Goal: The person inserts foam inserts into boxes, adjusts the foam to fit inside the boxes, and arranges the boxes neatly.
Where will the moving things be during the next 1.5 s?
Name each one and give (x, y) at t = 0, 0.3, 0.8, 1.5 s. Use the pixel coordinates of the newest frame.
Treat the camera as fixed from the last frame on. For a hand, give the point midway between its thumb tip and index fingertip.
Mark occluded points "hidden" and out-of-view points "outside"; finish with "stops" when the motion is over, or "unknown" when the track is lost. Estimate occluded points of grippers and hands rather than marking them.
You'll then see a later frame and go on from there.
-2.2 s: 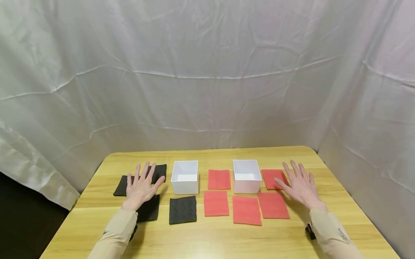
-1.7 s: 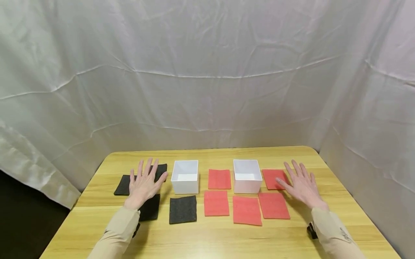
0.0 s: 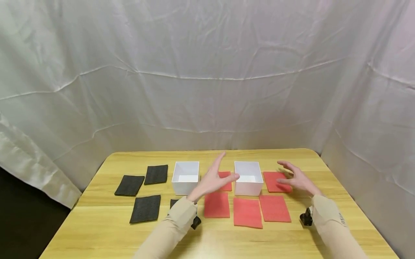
left hand: (234, 163) (241, 168) stops

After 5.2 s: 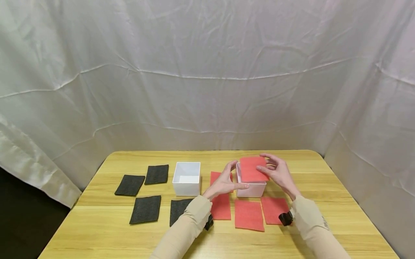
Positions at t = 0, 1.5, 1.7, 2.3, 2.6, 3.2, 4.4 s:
right hand: (260, 161) (254, 166) (254, 167) (253, 174) (253, 175) (245, 175) (255, 176)

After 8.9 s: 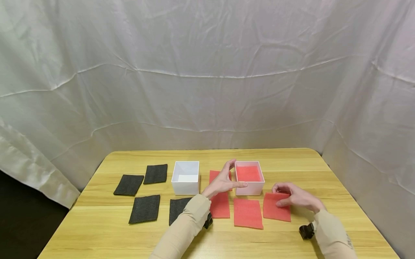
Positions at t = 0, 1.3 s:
red foam square: (277, 206) (276, 183)
right hand: (276, 200) (279, 176)

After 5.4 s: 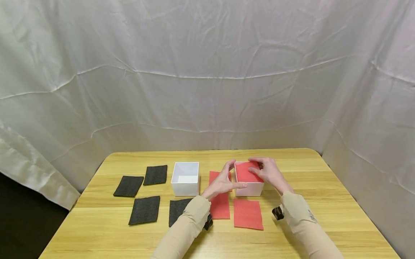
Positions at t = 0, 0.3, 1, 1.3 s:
right hand: (250, 165) (249, 164) (252, 171) (254, 174)

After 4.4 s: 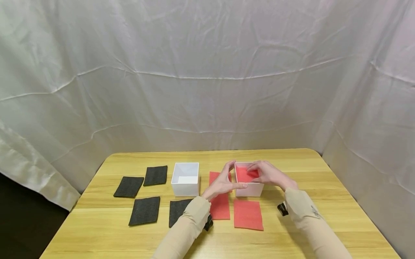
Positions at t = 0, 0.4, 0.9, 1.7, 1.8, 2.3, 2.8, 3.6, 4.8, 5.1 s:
right hand: (250, 177) (249, 175) (255, 167) (257, 171) stops

